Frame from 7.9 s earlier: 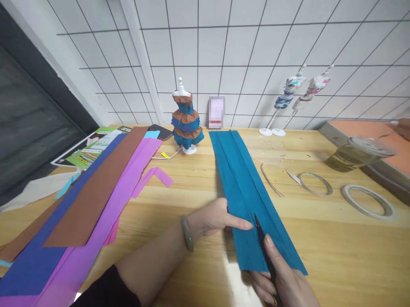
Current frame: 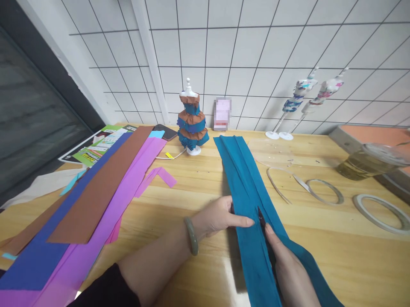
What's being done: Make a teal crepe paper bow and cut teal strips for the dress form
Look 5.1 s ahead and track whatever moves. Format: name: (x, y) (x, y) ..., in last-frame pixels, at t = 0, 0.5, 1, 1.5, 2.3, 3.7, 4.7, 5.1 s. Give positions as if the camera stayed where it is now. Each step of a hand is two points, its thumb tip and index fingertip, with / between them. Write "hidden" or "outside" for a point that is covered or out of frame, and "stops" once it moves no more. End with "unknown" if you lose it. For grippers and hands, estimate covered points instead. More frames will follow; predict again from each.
yellow and green handled scissors: (266, 237) (265, 236) (263, 239) (262, 246) (261, 236) (257, 241) (258, 228) (257, 228)
left hand: (256, 225)/(258, 210) (255, 226)/(259, 211) (257, 224)/(261, 209) (251, 215)/(251, 198) (254, 220)/(255, 203) (247, 207)/(248, 196) (250, 212)/(250, 200) (250, 212)/(249, 200)
right hand: (266, 220)/(252, 219) (267, 222)/(251, 218) (258, 229)/(255, 251) (255, 237)/(256, 264) (264, 226)/(248, 221) (252, 234)/(246, 251) (260, 222)/(251, 218) (259, 222)/(249, 218)

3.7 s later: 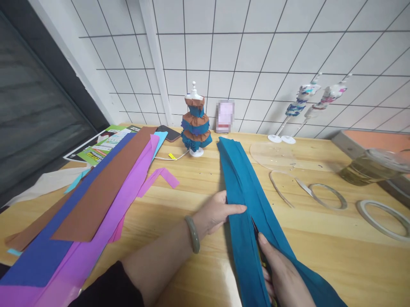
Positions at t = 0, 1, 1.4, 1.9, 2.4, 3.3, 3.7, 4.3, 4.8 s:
yellow and green handled scissors: (259, 244) (260, 231) (260, 231) (257, 233) (259, 232) (255, 224) (254, 222) (272, 246) (293, 221)
right hand: (255, 236)/(249, 253) (263, 225)/(253, 221) (262, 225)/(251, 220) (257, 228)/(249, 225) (258, 225)/(245, 218) (258, 222)/(249, 219) (256, 221)/(248, 219) (285, 279)/(273, 260) (275, 221)/(280, 223)

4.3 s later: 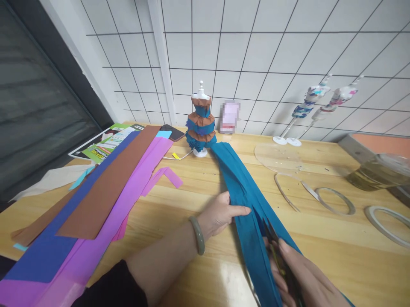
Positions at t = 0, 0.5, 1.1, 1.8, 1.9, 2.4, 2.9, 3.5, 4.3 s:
teal crepe paper sheet: (253, 205) (257, 211) (266, 211) (258, 212) (262, 212) (264, 214) (252, 204) (252, 209) (259, 206)
yellow and green handled scissors: (277, 250) (299, 225) (299, 233) (301, 223) (307, 223) (316, 206) (283, 202) (285, 205) (269, 244)
left hand: (256, 213)/(253, 200) (253, 209)/(250, 198) (248, 199)/(243, 209) unknown
right hand: (290, 284)/(278, 264) (281, 225)/(286, 227) (302, 247)/(296, 237) (290, 224)/(289, 224) (295, 221)/(295, 220) (295, 208)/(291, 216) (274, 190)/(266, 192) (274, 195)/(272, 199) (263, 222)/(255, 243)

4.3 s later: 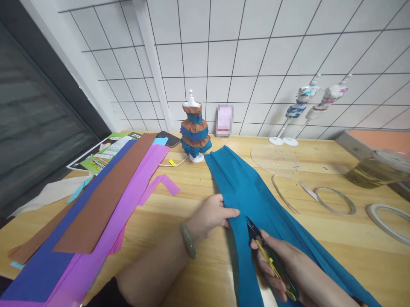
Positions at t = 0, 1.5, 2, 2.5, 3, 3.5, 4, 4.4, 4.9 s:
teal crepe paper sheet: (256, 211) (255, 207) (255, 207) (254, 207) (254, 207) (253, 207) (253, 205) stops
yellow and green handled scissors: (266, 252) (260, 234) (259, 232) (259, 231) (257, 230) (255, 230) stops
left hand: (245, 213)/(242, 205) (246, 211)/(243, 202) (246, 210)/(244, 202) (246, 210)/(243, 202) (245, 209)/(244, 203) (241, 206)/(241, 196) (242, 209)/(243, 199) (242, 207)/(242, 199) (234, 191)/(236, 198)
right hand: (260, 229)/(252, 251) (255, 214)/(250, 237) (255, 216)/(256, 242) (254, 216)/(259, 246) (253, 215)/(258, 241) (252, 217)/(257, 244) (249, 210)/(246, 233) (247, 207)/(253, 237) (251, 209)/(259, 241)

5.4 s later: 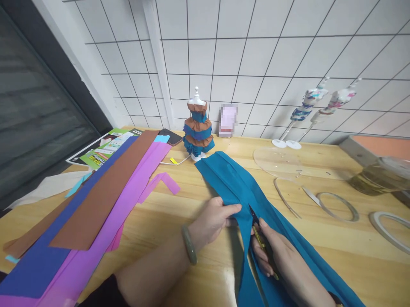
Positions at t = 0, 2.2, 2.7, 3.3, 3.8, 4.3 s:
teal crepe paper sheet: (259, 209) (258, 217) (258, 219) (254, 218) (256, 217) (259, 217)
yellow and green handled scissors: (262, 239) (261, 265) (269, 258) (278, 250) (273, 260) (272, 256)
left hand: (246, 205)/(247, 202) (247, 214)/(245, 201) (248, 217)/(246, 204) (249, 222)/(246, 205) (249, 220)/(245, 204) (253, 224)/(250, 208)
right hand: (260, 220)/(263, 253) (247, 274)/(237, 255) unknown

